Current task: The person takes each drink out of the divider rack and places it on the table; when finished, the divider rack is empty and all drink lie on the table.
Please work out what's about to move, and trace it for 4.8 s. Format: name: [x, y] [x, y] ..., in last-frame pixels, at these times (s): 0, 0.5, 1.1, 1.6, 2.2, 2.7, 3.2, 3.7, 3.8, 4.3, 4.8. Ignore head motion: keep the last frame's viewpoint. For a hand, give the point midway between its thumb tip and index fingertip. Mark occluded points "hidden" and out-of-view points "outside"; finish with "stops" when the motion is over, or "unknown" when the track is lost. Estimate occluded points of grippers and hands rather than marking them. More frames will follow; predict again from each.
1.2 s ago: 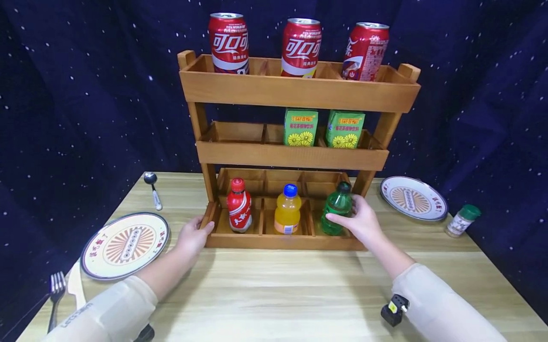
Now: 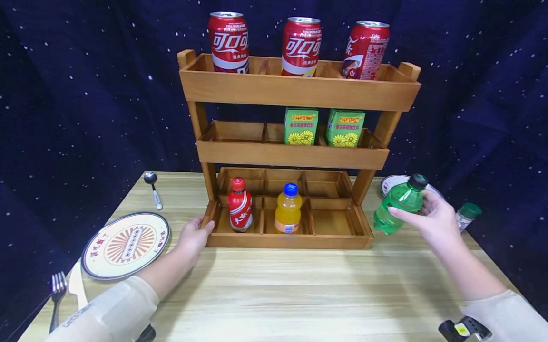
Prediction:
green soda bottle: [399, 205] [410, 218] stops
orange drink bottle with blue cap: [288, 210] [288, 210] [288, 210] [288, 210] [288, 210] [287, 209] [298, 205] [371, 218] [391, 219] [428, 244] [434, 254]
right hand: [389, 200] [401, 212] [404, 216] [416, 189] [298, 203] [281, 204] [293, 197] [367, 209] [385, 211] [423, 237] [431, 245]

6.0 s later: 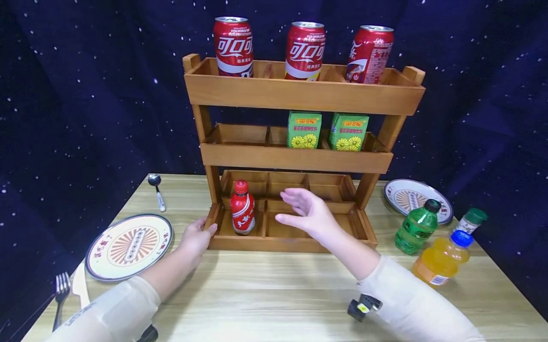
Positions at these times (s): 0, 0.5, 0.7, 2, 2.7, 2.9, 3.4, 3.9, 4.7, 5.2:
red bottle with red cap: [242, 208] [242, 209] [242, 208] [333, 219] [394, 250] [394, 251] [396, 248] [401, 249] stops
right hand: [276, 203] [240, 204] [236, 205] [330, 212] [388, 241] [388, 243] [394, 232] [375, 175] [341, 123] [344, 127]

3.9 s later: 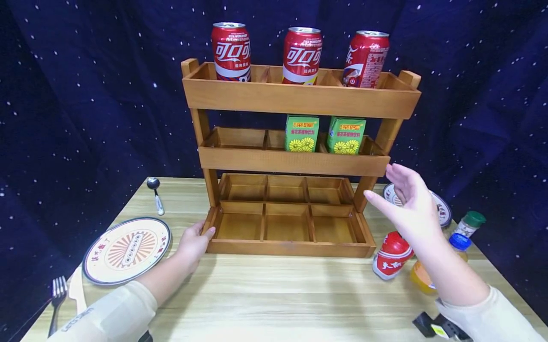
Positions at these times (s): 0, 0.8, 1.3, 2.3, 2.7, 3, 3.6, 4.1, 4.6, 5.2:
green chrysanthemum tea carton: [345, 136] [346, 137] [346, 137] [373, 153] [346, 227] [336, 256] [347, 256] [351, 255] stops
right hand: [372, 178] [339, 126] [341, 130] [376, 157] [348, 224] [336, 249] [346, 249] [346, 211] [315, 136] [298, 123]

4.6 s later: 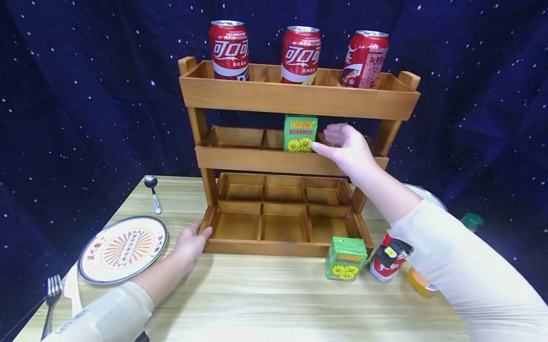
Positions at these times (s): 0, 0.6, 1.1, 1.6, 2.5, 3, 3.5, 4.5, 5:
green chrysanthemum tea carton: [300, 134] [300, 134] [301, 134] [311, 136] [305, 202] [297, 259] [301, 258] [308, 256] [308, 256]
right hand: [313, 137] [296, 123] [298, 130] [313, 133] [307, 194] [297, 249] [301, 247] [375, 64] [367, 51]

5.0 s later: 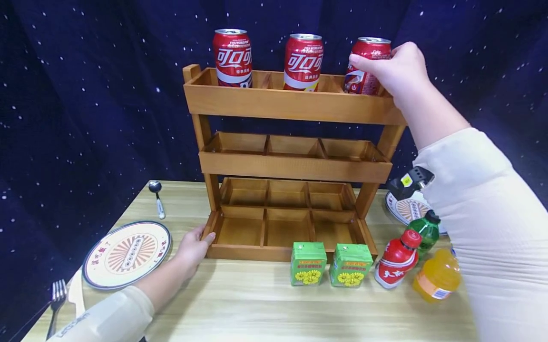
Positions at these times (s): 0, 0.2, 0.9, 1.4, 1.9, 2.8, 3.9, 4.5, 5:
red Coca-Cola can: [367, 67] [367, 67] [382, 49] [360, 95] [263, 244] [262, 269] [266, 266] stops
right hand: [370, 56] [365, 59] [384, 30] [354, 76] [259, 231] [253, 260] [260, 234] [310, 73] [311, 38]

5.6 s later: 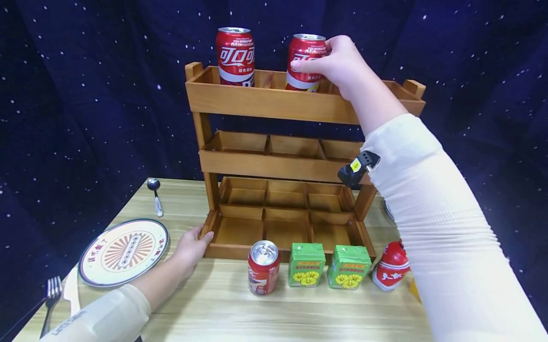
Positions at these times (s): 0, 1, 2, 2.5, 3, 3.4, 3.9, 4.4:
red Coca-Cola can: [306, 65] [290, 85] [211, 287] [215, 271] [221, 269] stops
right hand: [301, 56] [285, 70] [205, 275] [210, 263] [217, 255] [215, 246] [243, 106] unknown

